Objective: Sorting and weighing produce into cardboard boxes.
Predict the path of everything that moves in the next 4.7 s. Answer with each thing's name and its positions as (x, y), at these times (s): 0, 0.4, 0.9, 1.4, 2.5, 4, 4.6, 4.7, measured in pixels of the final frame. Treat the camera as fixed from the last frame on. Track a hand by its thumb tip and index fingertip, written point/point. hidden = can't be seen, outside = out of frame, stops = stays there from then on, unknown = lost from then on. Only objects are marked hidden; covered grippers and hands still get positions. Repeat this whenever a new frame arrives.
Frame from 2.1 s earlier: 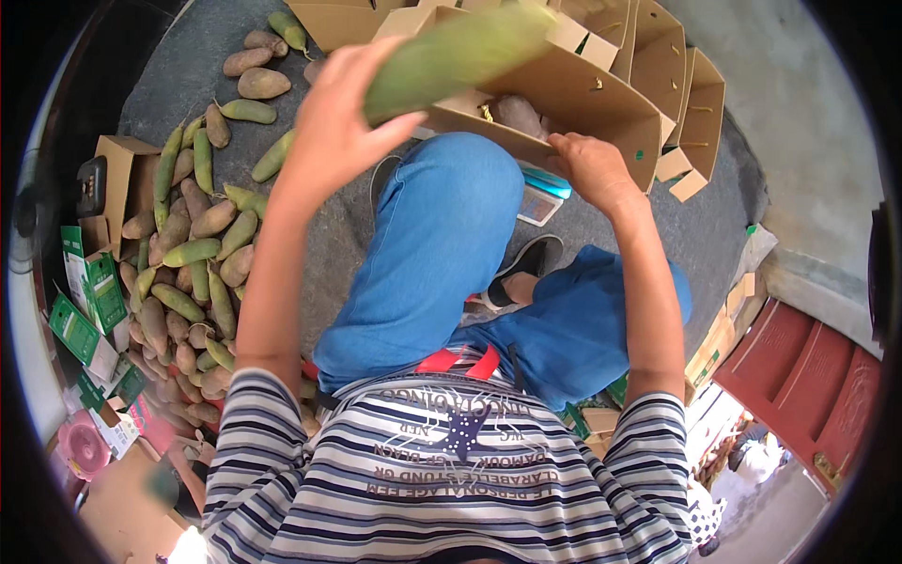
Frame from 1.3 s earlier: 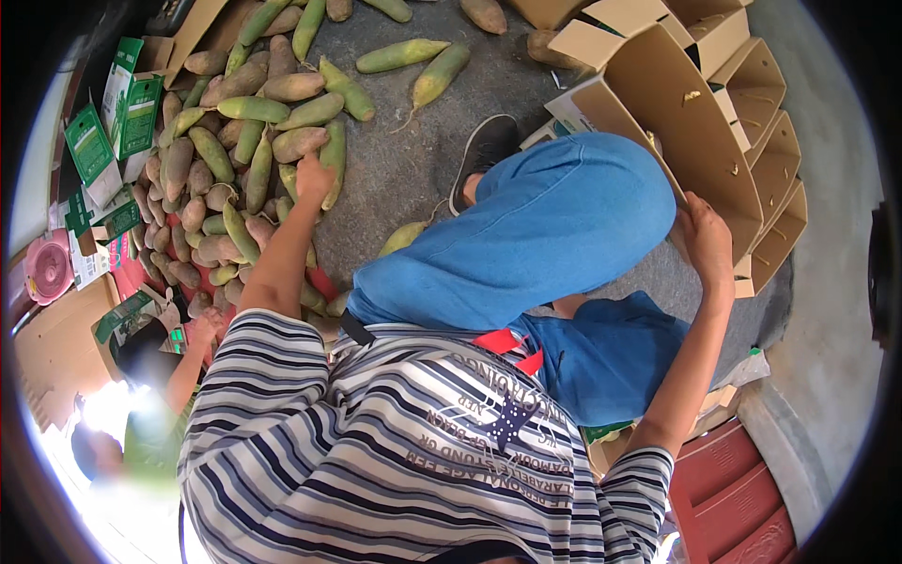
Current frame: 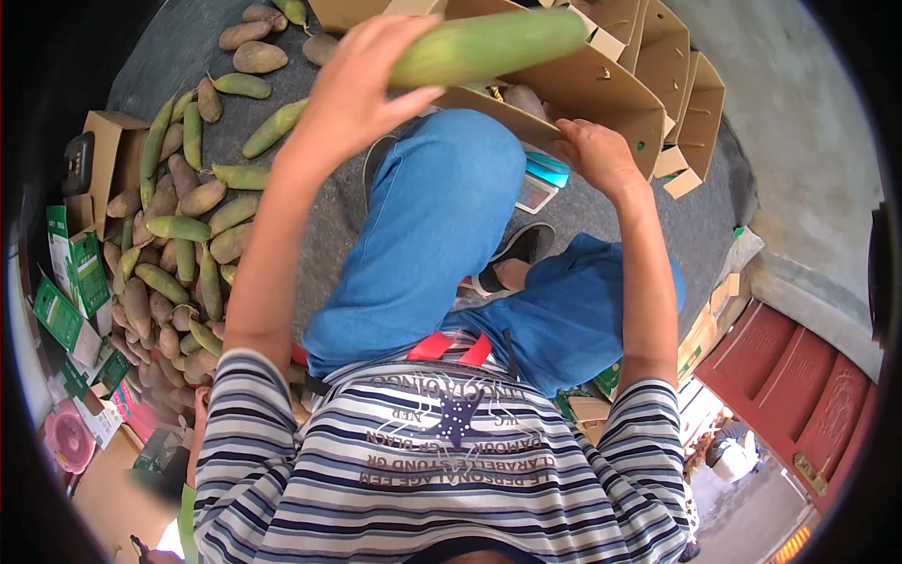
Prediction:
long green radish: (486, 47) (512, 99) stops
green radish with yellow tip: (318, 128) (318, 128) (318, 128) (311, 118) hidden (485, 72) stops
left hand: (427, 85)/(432, 18) (346, 161)/(338, 137) (311, 178)/(303, 177) (293, 154)/(301, 155) (336, 129)/(327, 135) (287, 213)/(277, 210) (272, 171)/(274, 184) (271, 171)/(273, 183)

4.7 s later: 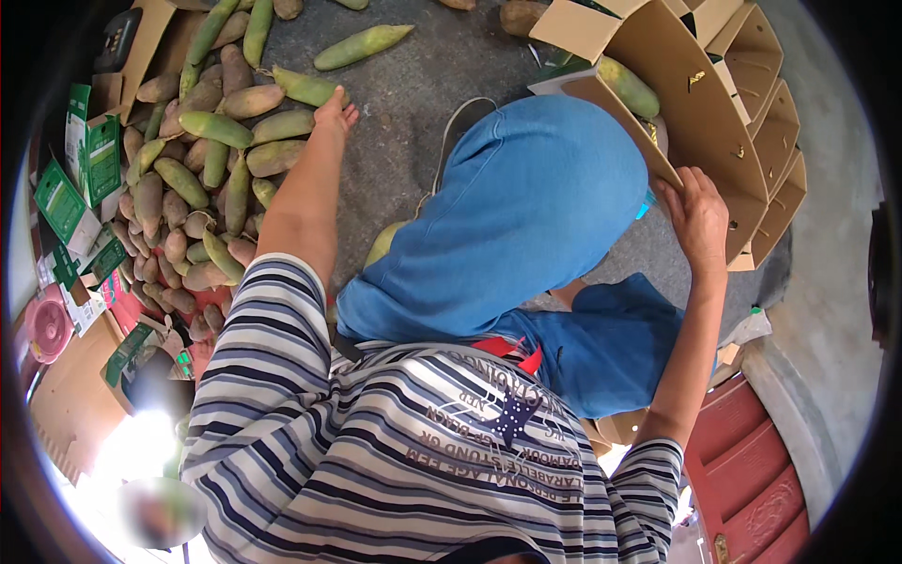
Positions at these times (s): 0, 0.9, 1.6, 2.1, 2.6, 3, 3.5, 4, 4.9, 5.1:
green radish: (309, 87) (570, 14) (722, 172) (702, 164) (692, 156) (684, 146) (702, 174) (680, 163) stops
left hand: (342, 85)/(338, 97) (511, 41)/outside (456, 115)/(463, 101) (438, 154)/(442, 143) (418, 155)/(423, 144) (418, 156)/(422, 146) (398, 160)/(397, 156) (323, 145)/(311, 135) (312, 149)/(321, 116) (308, 142)/(311, 112)
right hand: (664, 184)/(677, 182) (650, 174)/(667, 172) (668, 169)/(682, 167) (723, 167)/(732, 164) (699, 153)/(700, 154) (678, 158)/(696, 134) (705, 181)/(722, 157) (699, 189)/(700, 167) unknown

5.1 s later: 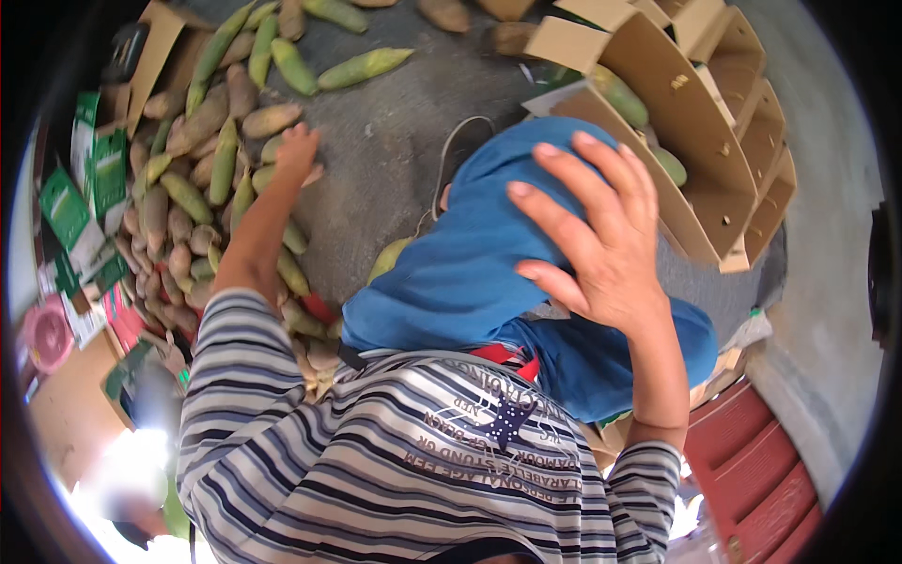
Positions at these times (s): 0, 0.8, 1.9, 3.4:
pale green radish: (278, 147) (638, 48) (646, 129) (646, 129)
left hand: (303, 167)/(304, 138) (616, 49)/(628, 2) (660, 175)/(659, 141) (551, 8)/(536, 5)
right hand: (520, 269)/(523, 192) (510, 260)/(523, 202) (556, 350)/(563, 335) (700, 216)/(694, 218)

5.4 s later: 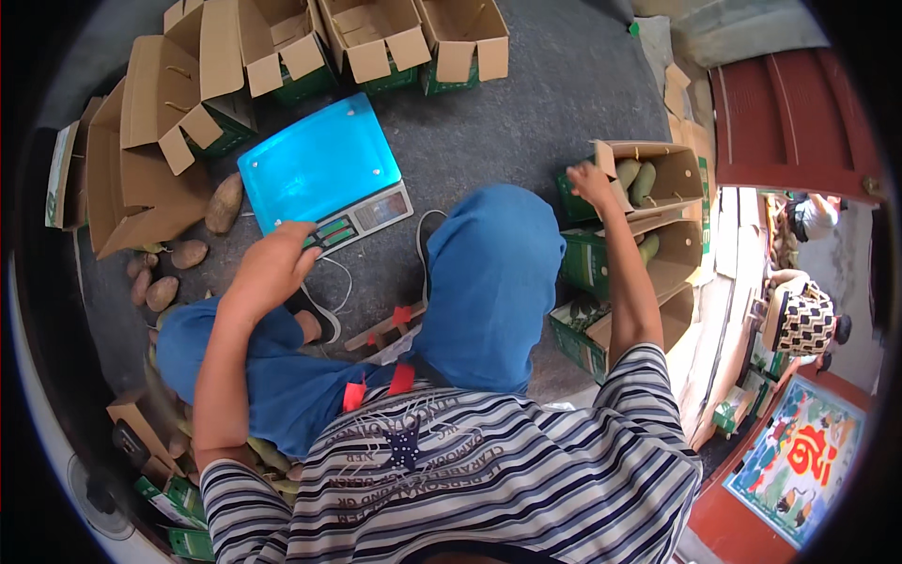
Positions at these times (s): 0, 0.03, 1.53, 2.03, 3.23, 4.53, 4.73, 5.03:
open cardboard produce box: (620, 331) (620, 331) (503, 127) (241, 123) (223, 217) (193, 276) stops
reddish-brown radish: hidden hidden hidden hidden (244, 512) (262, 426) (227, 423) (185, 414)
slender green radish: hidden hidden hidden hidden (238, 521) (259, 461) (223, 464) (206, 464)
left hand: (302, 258)/(298, 234) (305, 258)/(302, 234) (307, 260)/(297, 244) (327, 264)/(320, 249) (199, 361)/(178, 351) (290, 414)/(300, 417) (276, 398)/(274, 401) (320, 438)/(323, 447)
right hand: (558, 181)/(566, 184) (550, 166)/(557, 170) (513, 153)/(526, 149) (424, 122)/(415, 95) (307, 194)/(293, 181) (206, 377)/(197, 372) (207, 372)/(198, 368) (209, 367)/(200, 364)

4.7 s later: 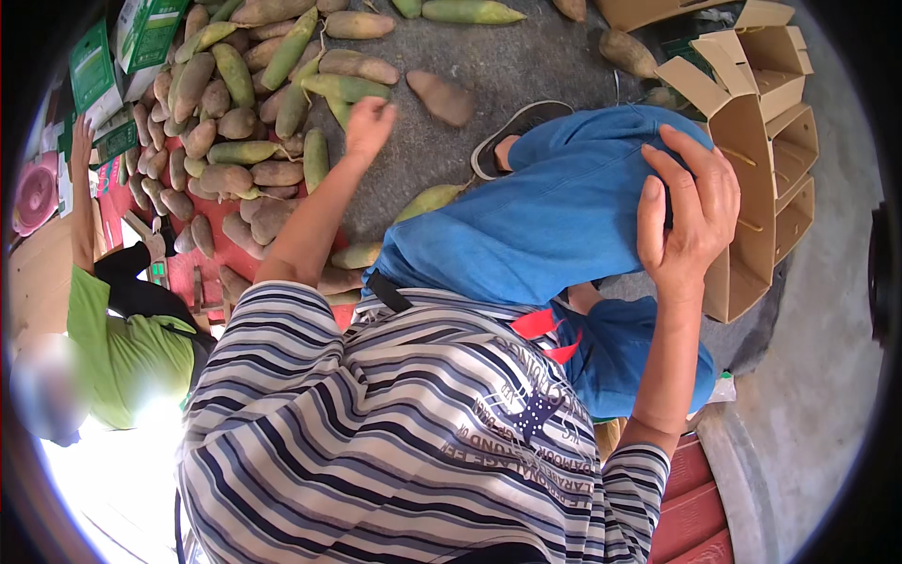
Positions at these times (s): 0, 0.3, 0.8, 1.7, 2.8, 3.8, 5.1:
reddish-brown radish: (441, 97) (490, 34) stops
slender green radish: (345, 87) (371, 67) stops
green radish: (316, 158) (316, 158) (360, 140) (514, 103) stops
green radish: (293, 104) (293, 104) (293, 104) (304, 97) (367, 84) (427, 19) (427, 19)
yellow-green radish with thin root: (428, 202) (428, 202) (428, 202) (428, 202) (428, 202) (458, 84) (442, 92)
green radish with thin root: hidden (316, 232) (316, 232) (316, 232) hidden hidden (322, 250)
left hand: (384, 109)/(372, 103) (321, 165)/(305, 167) (369, 142)/(353, 144) (336, 92)/(315, 82) (384, 104)/(368, 100) (430, 128)/(412, 101) (324, 231)/(310, 209)

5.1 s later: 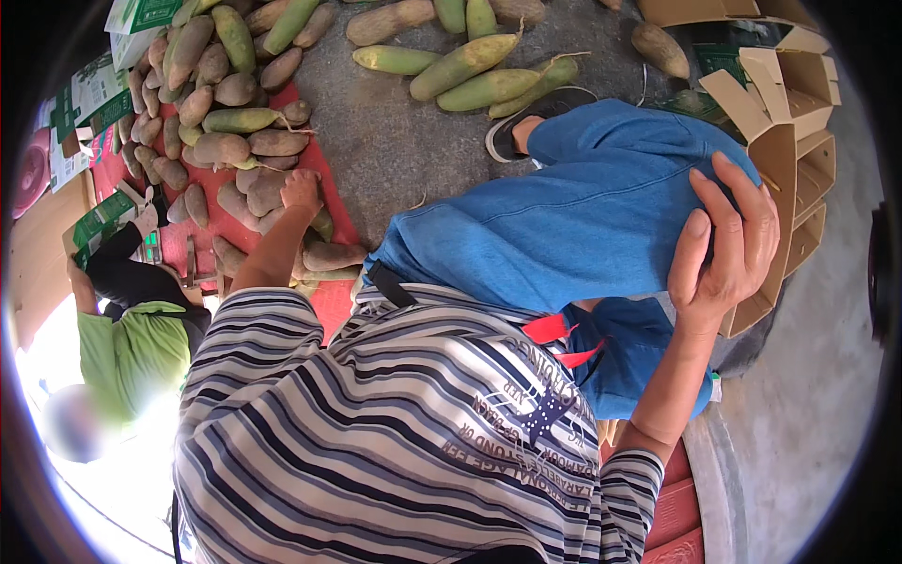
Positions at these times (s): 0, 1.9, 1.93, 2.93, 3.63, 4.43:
green radish with thin root: (320, 221) (463, 35) (463, 35) (463, 35) (463, 35) hidden
large reddish-brown radish: (268, 190) (293, 157) (295, 156) (397, 29) stops
brown radish: hidden hidden hidden (282, 214) (357, 126) (801, 217)
left hand: (322, 201)/(309, 178) (296, 143)/(259, 143) (303, 140)/(267, 136) (302, 218)/(288, 201) (361, 141)/(376, 113) (787, 215)/(818, 184)
right hand: (699, 209)/(699, 178) (696, 211)/(700, 185) (696, 213)/(700, 187) (700, 217)/(698, 186) (690, 214)/(694, 189) (715, 251)/(726, 243)

